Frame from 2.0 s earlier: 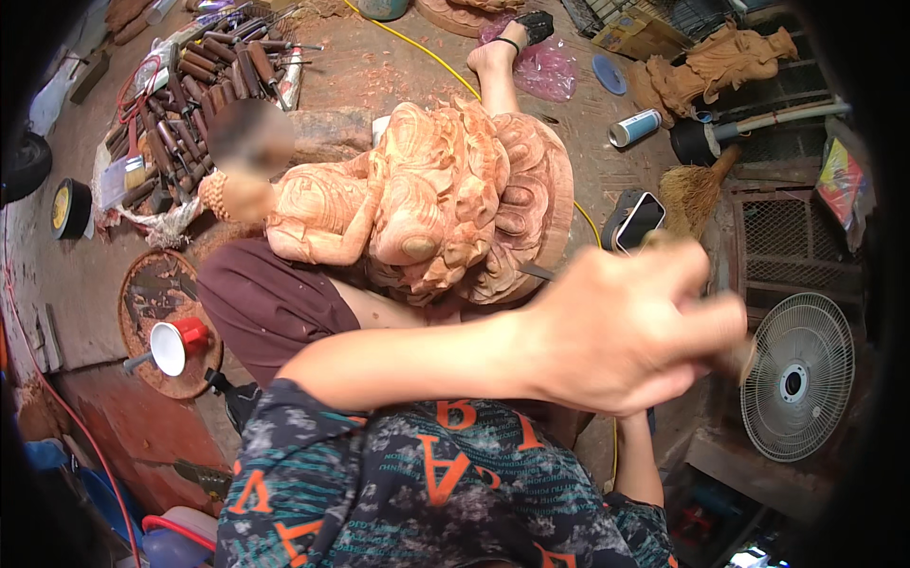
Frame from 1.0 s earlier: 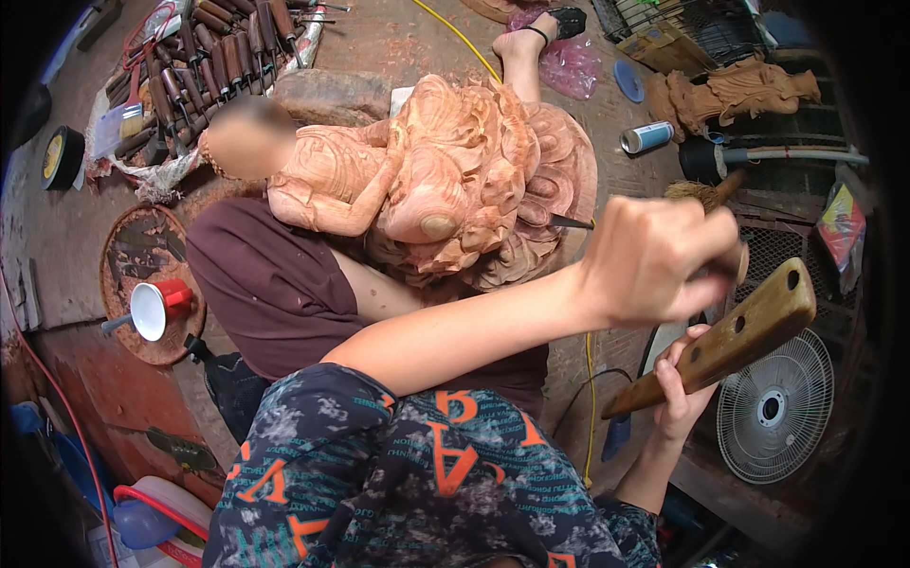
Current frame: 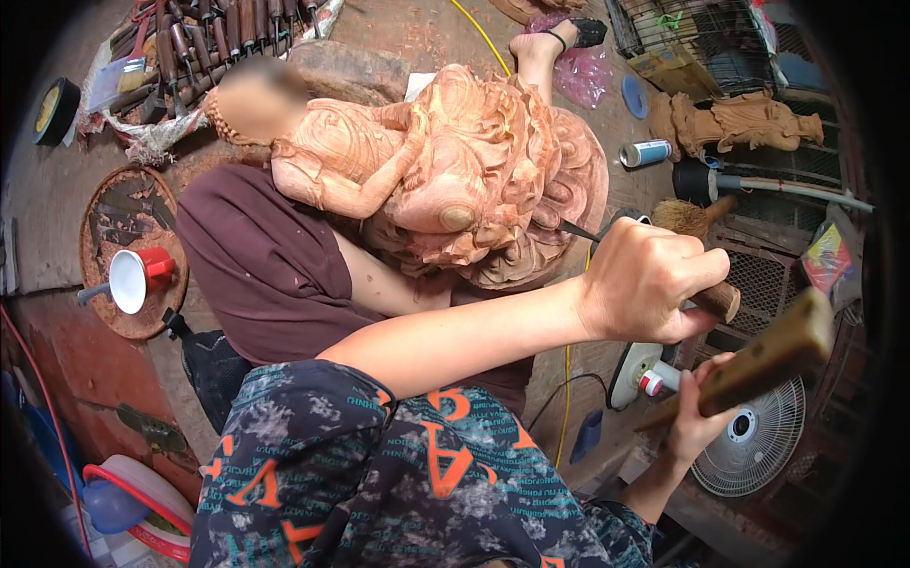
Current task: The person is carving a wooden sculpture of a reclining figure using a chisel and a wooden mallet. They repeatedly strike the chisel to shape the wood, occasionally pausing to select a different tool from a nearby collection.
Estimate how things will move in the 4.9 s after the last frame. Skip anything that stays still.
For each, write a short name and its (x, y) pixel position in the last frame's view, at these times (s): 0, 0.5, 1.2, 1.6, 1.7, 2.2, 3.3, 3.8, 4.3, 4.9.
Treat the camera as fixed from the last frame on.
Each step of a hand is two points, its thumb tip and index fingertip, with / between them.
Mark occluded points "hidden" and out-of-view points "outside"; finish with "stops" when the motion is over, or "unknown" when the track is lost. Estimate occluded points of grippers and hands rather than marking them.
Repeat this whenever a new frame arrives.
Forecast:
wooden mallet with holes: (742, 369) (710, 376) (713, 409) (694, 439) (691, 426) (637, 447) (765, 379) (784, 367) (795, 301) (746, 243)
wide chisel with wooden handle: (651, 266) (631, 303) (634, 305) (622, 312) (618, 315) (586, 326) (661, 243) (667, 228) (659, 201) (604, 127)
left hand: (703, 303)/(696, 281) (697, 333)/(684, 324) (691, 345)/(675, 331) (658, 365)/(660, 343) (650, 372)/(653, 348) (609, 391)/(599, 367) (723, 277)/(740, 235) (728, 240)/(734, 209) (722, 207)/(719, 182) (624, 42)/(643, 76)
right hand: (692, 376)/(715, 360) (657, 380)/(682, 364) (655, 396)/(689, 375) (655, 396)/(674, 399) (656, 401)/(677, 405) (644, 408)/(663, 413) (709, 368)/(744, 346) (733, 357)/(764, 324) (739, 332)/(762, 301) (700, 294)/(727, 236)

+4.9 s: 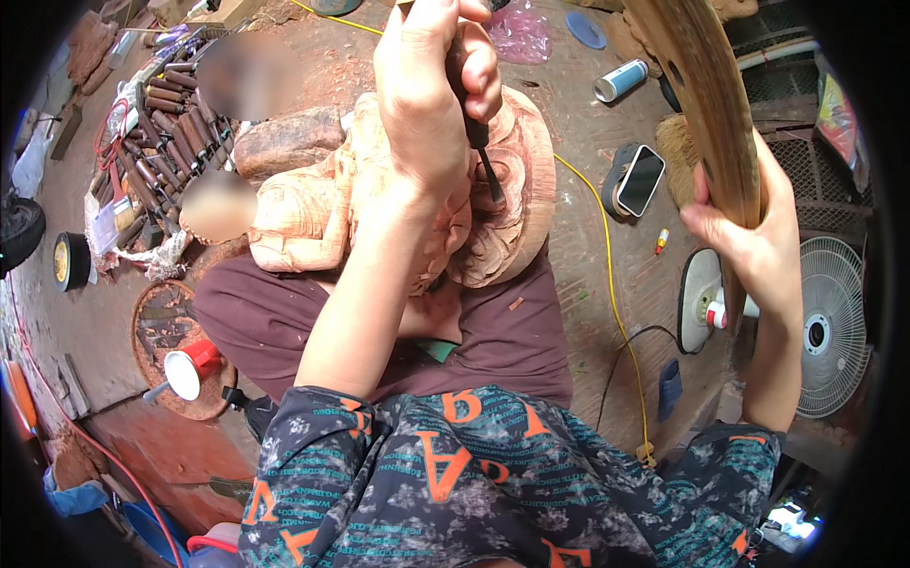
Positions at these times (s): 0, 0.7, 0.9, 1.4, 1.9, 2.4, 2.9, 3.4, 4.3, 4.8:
wooden mallet with holes: (718, 128) (722, 114) (689, 71) (708, 74) (734, 105) (774, 209) (724, 294) (612, 424) (606, 397) (620, 415)
wide chisel with wooden handle: (464, 92) (518, 98) (500, 94) (523, 91) (564, 109) (583, 168) (579, 297) (513, 307) (507, 303) (521, 306)
left hand: (422, 1)/(476, 14) outside/(551, 30) (552, 0)/(547, 30) (581, 17)/(574, 36) (643, 78)/(631, 73) (672, 188)/(663, 173) (645, 352)/(660, 323) (527, 370)/(522, 354) (521, 366)/(512, 350) (552, 366)/(533, 347)
right hand: (687, 214)/(694, 130) (677, 66)/(664, 31) (658, 91)/(655, 13) (703, 121)/(699, 65) (715, 170)/(724, 125) (723, 245)/(745, 197) (675, 315)/(696, 295) (617, 373)/(639, 362) (651, 358)/(640, 366) (655, 355)/(664, 364)

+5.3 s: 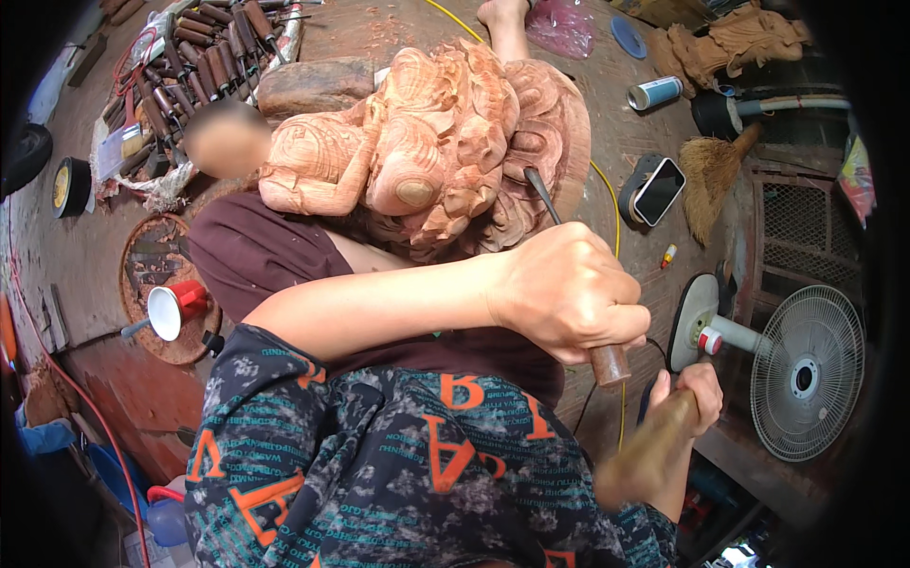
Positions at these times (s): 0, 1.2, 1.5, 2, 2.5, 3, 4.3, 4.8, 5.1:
wooden mallet with holes: (654, 443) (643, 413) (687, 447) (715, 431) (719, 401) (763, 304) (767, 223) (776, 173) (780, 190)
wide chisel with wooden handle: (574, 277) (578, 281) (588, 269) (598, 276) (616, 258) (656, 208) (647, 151) (634, 126) (638, 136)
left hand: (626, 339)/(591, 315) (622, 359)/(595, 332) (646, 344)/(612, 316) (635, 352)/(631, 326) (680, 317)/(650, 295) (741, 259)/(759, 219) (731, 155)/(727, 118) (720, 107)/(710, 73) (721, 128)/(716, 92)
right hand: (666, 371)/(690, 376) (657, 364)/(679, 364) (662, 366)/(690, 368) (658, 378)/(696, 365) (670, 369)/(700, 352) (696, 334)/(730, 293) (724, 264)/(753, 221) (755, 233)/(783, 191) (753, 248)/(782, 205)

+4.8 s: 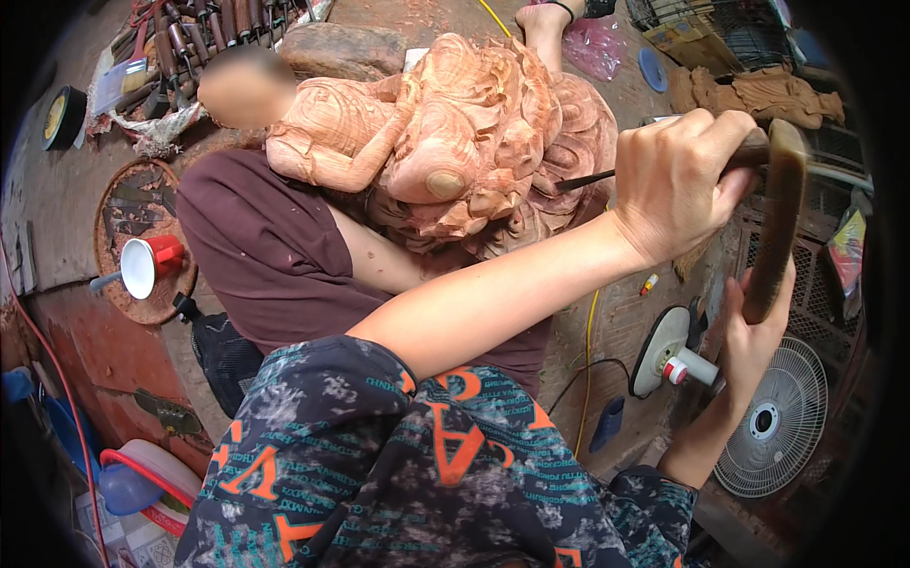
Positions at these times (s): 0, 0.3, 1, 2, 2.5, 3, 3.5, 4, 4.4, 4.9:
wooden mallet with holes: (773, 234) (774, 249) (764, 357) (726, 368) (727, 338) (742, 384) (740, 341) (753, 394) (740, 336) (762, 400)
wide chisel with wooden handle: (663, 166) (664, 176) (663, 227) (654, 255) (652, 255) (653, 257) (659, 251) (654, 254) (654, 250) (653, 241)
left hand: (743, 170)/(744, 139) (739, 187)/(744, 156) (719, 263)/(744, 237) (693, 326)/(740, 293) (691, 311)/(727, 282) (691, 315)/(731, 285) (696, 301)/(733, 272) (695, 301)/(731, 274) (702, 301)/(739, 273) (691, 291)/(730, 264)
right hand: (744, 282)/(776, 251) (738, 295)/(773, 263) (720, 343)/(767, 326) (671, 355)/(722, 330) (680, 350)/(729, 333) (707, 353)/(759, 344) (696, 351)/(751, 340) (724, 357)/(779, 350) (717, 356)/(768, 346) (715, 351)/(757, 335)

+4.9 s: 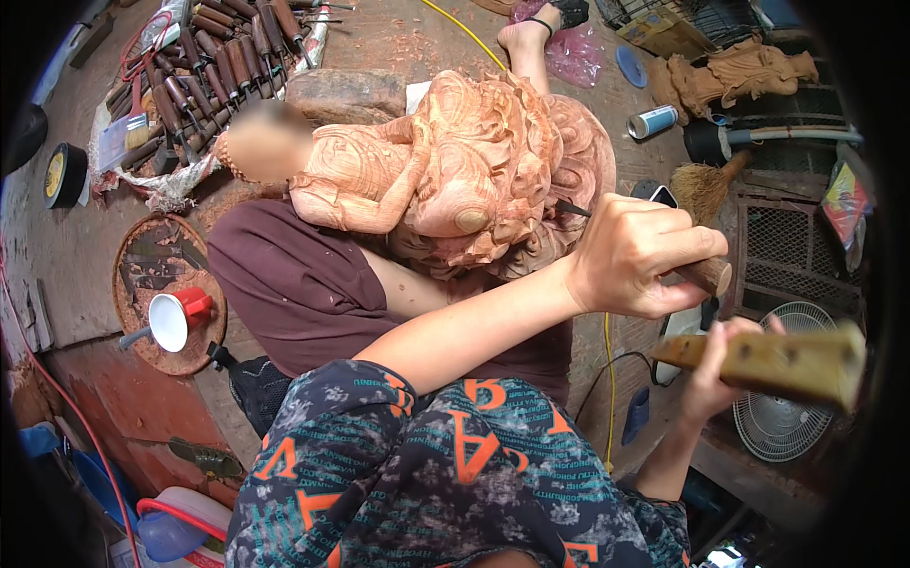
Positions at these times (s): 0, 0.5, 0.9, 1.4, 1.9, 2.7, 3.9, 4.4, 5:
wooden mallet with holes: (768, 362) (776, 361) (782, 359) (779, 356) (665, 326) (596, 267) (591, 271) (583, 284) (614, 327)
wide chisel with wooden handle: (644, 241) (646, 230) (646, 229) (644, 220) (634, 276) (294, 13) hidden hidden hidden
narrow chisel with wooden handle: hidden hidden hidden hidden hidden hidden (237, 86) (641, 170) (662, 252)
left hand: (684, 279)/(713, 249) (705, 268)/(721, 243) (705, 264)/(720, 229) (698, 254)/(710, 223) (671, 310)/(689, 278) outside (236, 65)/(238, 64) (661, 211)/(671, 120) (716, 299)/(725, 257)
right hand: (718, 327)/(753, 305) (743, 331)/(798, 310) (742, 331)/(787, 312) (724, 325)/(759, 296) (622, 336)/(643, 312) (557, 309)/(580, 261) (553, 315)/(569, 286) (560, 305)/(571, 279) (618, 307)/(628, 278)

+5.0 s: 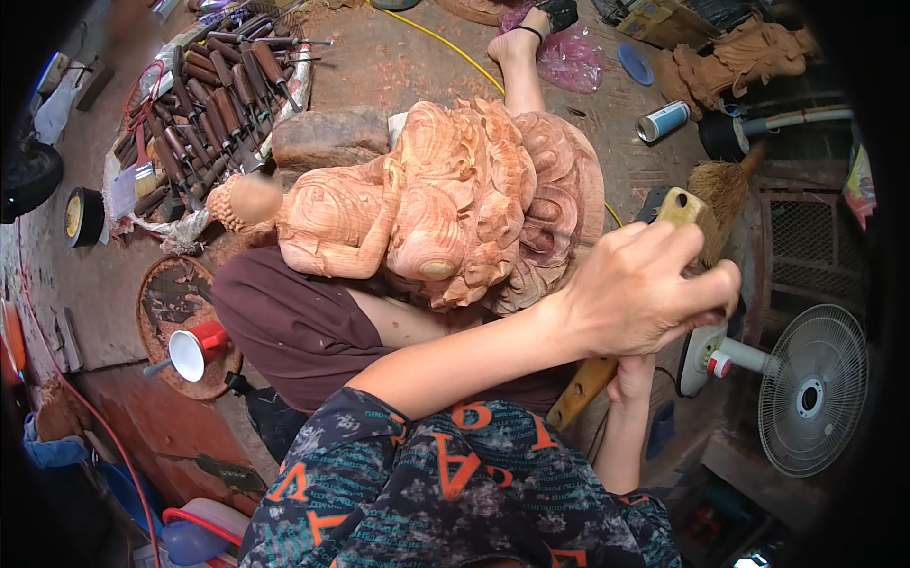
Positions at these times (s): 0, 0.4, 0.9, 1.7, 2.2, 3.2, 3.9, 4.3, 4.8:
wooden mallet with holes: (614, 348) (733, 306) (798, 281) (808, 341) (812, 353) (818, 356) (771, 444) (758, 372) (798, 368)
narrow chisel with wooden handle: (647, 277) (655, 237) (657, 218) (642, 241) (643, 252) (623, 247) (624, 315) (631, 290) (644, 272)
left hand: (710, 326)/(720, 279) (725, 276)/(742, 219) (726, 230)/(728, 190) (707, 269)/(711, 233) (705, 298)/(712, 251) (686, 295)/(671, 253) (659, 396)/(668, 355) (682, 356)/(670, 316) (693, 322)/(683, 288)
right hand: (616, 329)/(631, 294) (684, 324)/(711, 278) (741, 316)/(775, 285) (751, 324)/(785, 291) (757, 334)/(805, 297) (750, 344)/(779, 313) (714, 383)/(780, 366) (732, 375)/(761, 353) (756, 357)/(803, 332)

